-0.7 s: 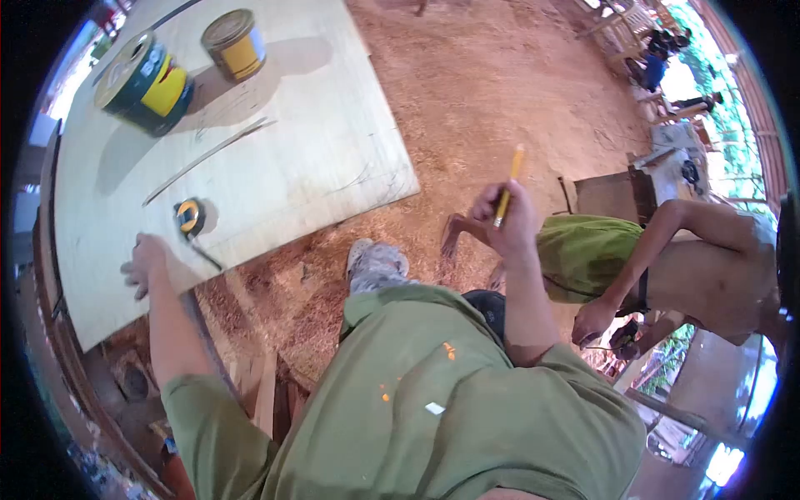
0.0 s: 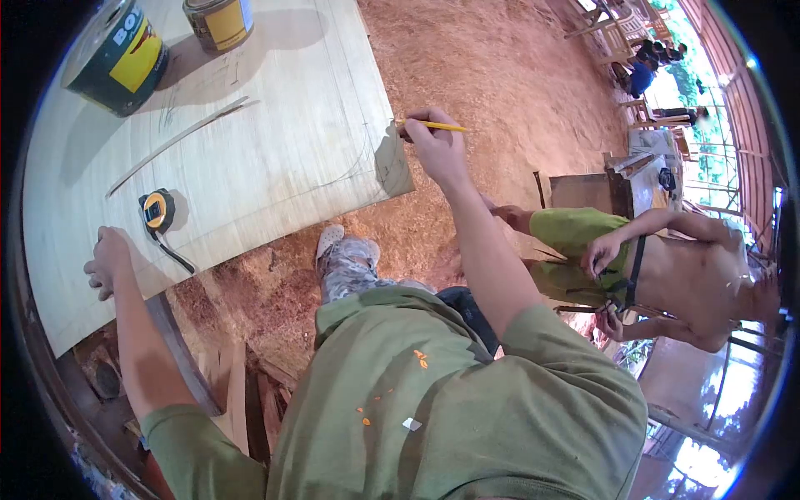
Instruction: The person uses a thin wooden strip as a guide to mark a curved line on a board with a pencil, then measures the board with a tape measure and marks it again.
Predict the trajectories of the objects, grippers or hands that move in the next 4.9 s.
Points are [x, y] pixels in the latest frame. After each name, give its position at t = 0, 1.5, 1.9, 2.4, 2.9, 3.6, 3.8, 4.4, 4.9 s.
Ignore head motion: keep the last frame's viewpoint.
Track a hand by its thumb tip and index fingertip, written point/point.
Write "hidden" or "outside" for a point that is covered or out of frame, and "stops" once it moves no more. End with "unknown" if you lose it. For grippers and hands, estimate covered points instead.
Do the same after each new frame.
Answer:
yellow pencil: [431, 125] [430, 122] [428, 117] [432, 136] [434, 136] [432, 138] [431, 142] [427, 115] [434, 118]
right hand: [408, 122]/[403, 122] [407, 123]/[407, 126] [406, 121]/[409, 123] [406, 131]/[408, 133] [407, 138]/[409, 139] [405, 139]/[409, 138] [406, 138]/[408, 138] [406, 117]/[406, 121] [410, 116]/[407, 122]

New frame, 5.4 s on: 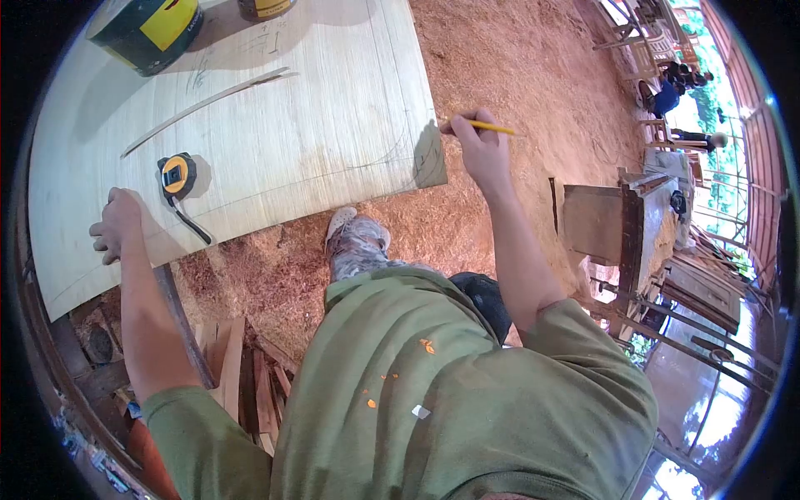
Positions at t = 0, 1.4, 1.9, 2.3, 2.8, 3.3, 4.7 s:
yellow pencil: [479, 125] [472, 121] [468, 131] [488, 160] [472, 168] [472, 144] [468, 170]
left hand: [112, 198]/[108, 214] [115, 195]/[111, 212] [111, 196]/[111, 216] [104, 187]/[104, 210] stops
right hand: [454, 120]/[452, 123] [447, 117]/[448, 125] [444, 131]/[443, 136] [471, 145]/[460, 136] [457, 159]/[452, 155] [455, 135]/[450, 133] [451, 157]/[448, 155]

